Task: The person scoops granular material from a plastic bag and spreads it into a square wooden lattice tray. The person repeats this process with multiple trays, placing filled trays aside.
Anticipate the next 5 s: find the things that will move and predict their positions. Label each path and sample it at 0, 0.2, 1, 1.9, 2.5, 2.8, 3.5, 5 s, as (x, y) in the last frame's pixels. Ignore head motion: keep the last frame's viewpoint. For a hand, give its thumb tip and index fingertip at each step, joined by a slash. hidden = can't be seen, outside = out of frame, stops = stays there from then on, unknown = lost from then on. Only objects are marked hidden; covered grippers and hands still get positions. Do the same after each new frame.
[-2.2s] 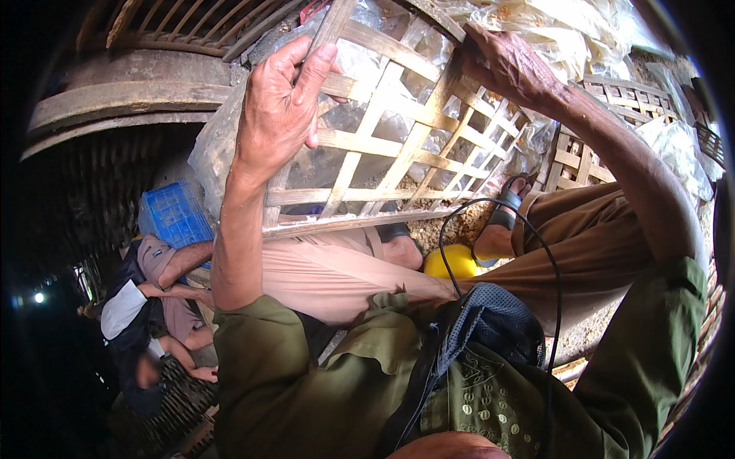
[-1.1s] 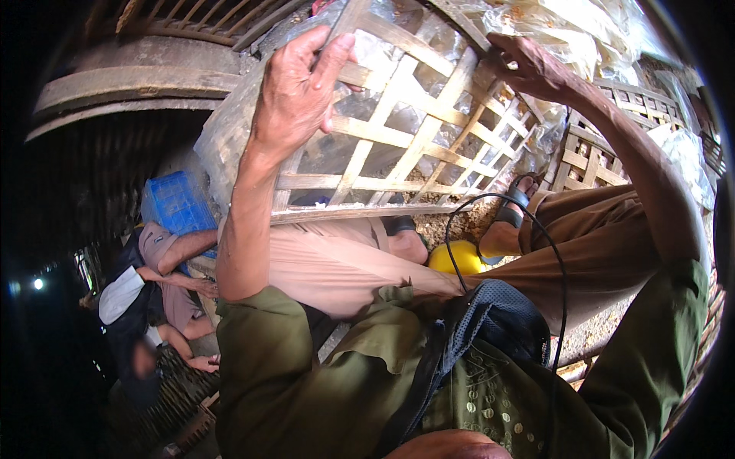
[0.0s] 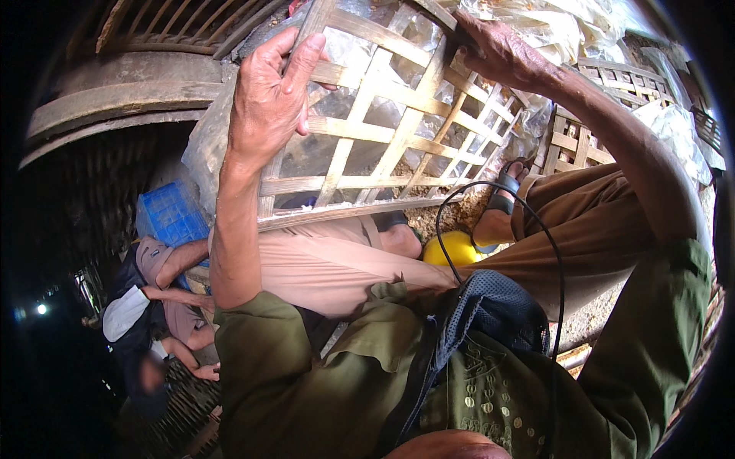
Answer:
woven bamboo lattice tray: (402, 115) (402, 116) (403, 117) (403, 118) (384, 71) (380, 22) (356, 14) outside
left hand: (324, 39)/(329, 58) (322, 39)/(328, 60) (322, 43)/(326, 64) (326, 40)/(329, 62) (145, 53)/(196, 30) (80, 130)/(144, 60) (192, 27)/(213, 28) (194, 29)/(220, 36)
right hand: (466, 50)/(453, 17) (488, 67)/(463, 37) (479, 73)/(487, 68) (490, 80)/(496, 69) (496, 15)/(508, 22) outside outside outside

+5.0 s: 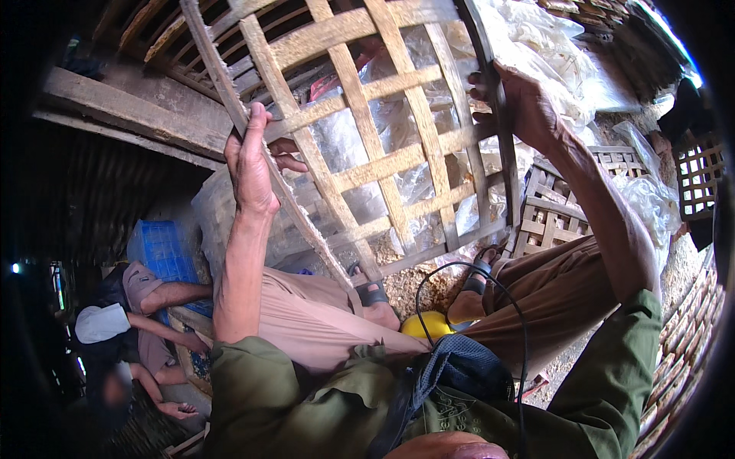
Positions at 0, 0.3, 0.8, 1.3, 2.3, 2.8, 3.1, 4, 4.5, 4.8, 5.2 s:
woven bamboo lattice tray: (379, 98) (368, 115) (380, 98) (402, 79) (405, 89) (413, 84) (415, 86) (424, 75) (414, 86) (408, 85) (414, 86)
left hand: (256, 105)/(269, 116) (249, 109)/(267, 119) (224, 116)/(267, 129) (272, 110)/(303, 103) (228, 120)/(269, 123) (227, 110)/(282, 109) (228, 112)/(294, 135) (297, 98)/(323, 116) (315, 133)/(313, 122) (318, 140)/(307, 120) (339, 146)/(319, 116)
right hand: (497, 66)/(473, 67) (499, 58)/(484, 71) (507, 64)/(504, 98) (525, 48)/(523, 81) (517, 65)/(516, 82) (533, 67)/(523, 77) (538, 61)/(527, 78) (540, 55)/(536, 83) (530, 56)/(535, 90) (528, 53)/(534, 91) (534, 53)/(539, 86)

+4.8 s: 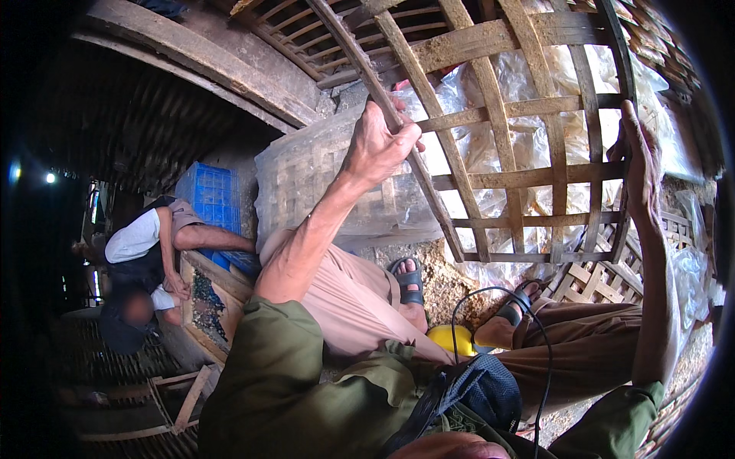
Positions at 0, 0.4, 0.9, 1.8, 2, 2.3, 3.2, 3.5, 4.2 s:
woven bamboo lattice tray: (511, 101) (516, 104) (533, 79) (533, 77) (529, 77) (529, 79) (538, 80) (547, 80) (534, 87)
left hand: (411, 129)/(402, 106) (430, 141)/(416, 106) (378, 93)/(405, 102) (430, 142)/(434, 124) (423, 128)/(429, 127) (408, 110)/(429, 108) (417, 116)/(426, 139) (438, 131)/(444, 145) (435, 147)/(429, 134)
right hand: (626, 104)/(623, 142) (632, 105)/(628, 139) (639, 104)/(630, 116) (645, 104)/(630, 117) (639, 102)/(628, 113) (638, 104)/(627, 114) (648, 101)/(634, 112) stops

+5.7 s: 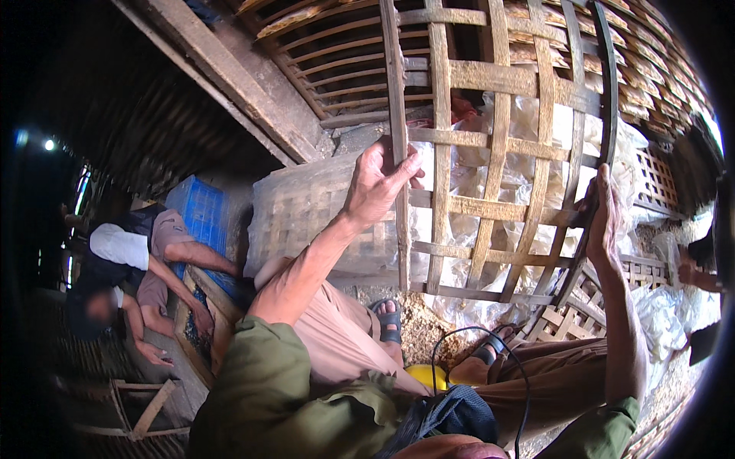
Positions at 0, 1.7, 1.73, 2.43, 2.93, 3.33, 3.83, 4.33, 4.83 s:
woven bamboo lattice tray: (505, 132) (528, 172) (535, 172) (517, 173) (519, 154) (487, 163) (479, 153) (482, 160) (483, 188)
left hand: (419, 157)/(418, 156) (389, 141)/(426, 149) (405, 144)/(444, 156) (374, 166)/(418, 156) (384, 142)/(418, 146) (403, 154)/(407, 155) (384, 134)/(396, 147) (379, 132)/(397, 148) (390, 140)/(404, 159)
right hand: (606, 168)/(593, 193) (632, 191)/(624, 192) (637, 193)/(629, 191) (624, 190)/(616, 181) (625, 189)/(616, 183) (587, 177)/(578, 191) (583, 171)/(574, 194) (574, 176)/(575, 175) (532, 219)/(525, 191)

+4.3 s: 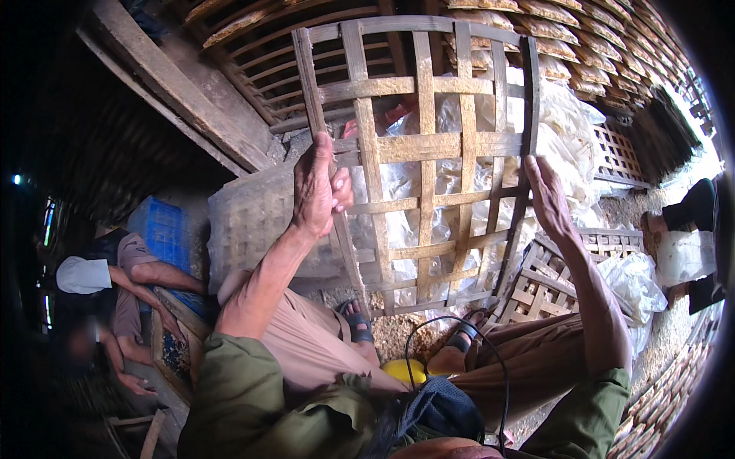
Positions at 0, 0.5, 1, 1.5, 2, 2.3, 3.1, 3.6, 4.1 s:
woven bamboo lattice tray: (427, 151) (429, 181) (442, 168) (447, 179) (477, 181) (401, 176) (390, 174) (423, 149) (413, 147)
left hand: (317, 135)/(339, 149) (329, 142)/(347, 159) (373, 157)/(371, 168) (365, 158)/(374, 157) (422, 217)/(421, 160) (395, 205)/(397, 177) (266, 133)/(337, 128) (343, 150)/(344, 145) (339, 160)/(338, 159)
right hand: (527, 158)/(528, 156) (485, 205)/(475, 178) (536, 152)/(535, 179) (541, 145)/(543, 166) (494, 185)/(495, 161) (411, 255)/(404, 220) (494, 158)/(502, 176) (527, 138)/(535, 172) (522, 144)/(527, 168)

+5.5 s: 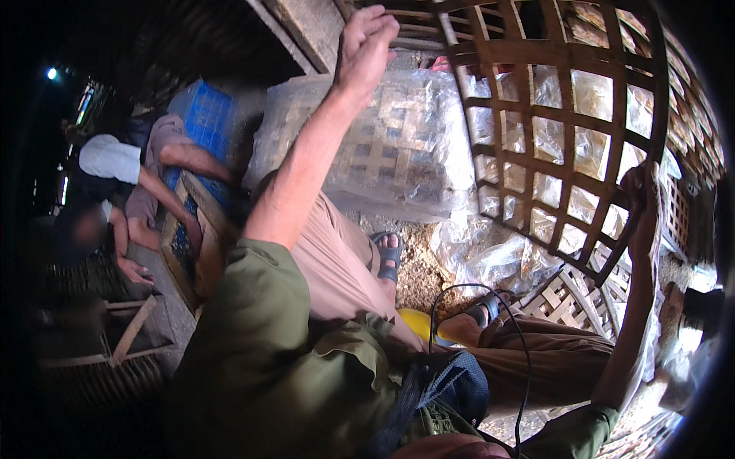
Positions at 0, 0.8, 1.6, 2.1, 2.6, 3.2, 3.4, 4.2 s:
woven bamboo lattice tray: (557, 115) (380, 111) (383, 131) stops
translucent plastic sheet: hidden hidden (576, 151) (601, 157) (600, 169) (609, 180) (594, 154) (616, 202)
left hand: (395, 18)/(387, 10) (236, 51)/(217, 19) (431, 113)/(429, 102) (488, 179)/(488, 164) (613, 153)/(618, 137) (667, 113)/(664, 113) (628, 43)/(627, 47) (673, 153)/(650, 155)
right hand: (652, 166)/(638, 180) (355, 128)/(358, 116) (567, 189)/(563, 176) (615, 160)/(616, 159) (608, 127)/(613, 119) (656, 165)/(653, 168) (681, 174)/(683, 160) (687, 170)/(678, 162)

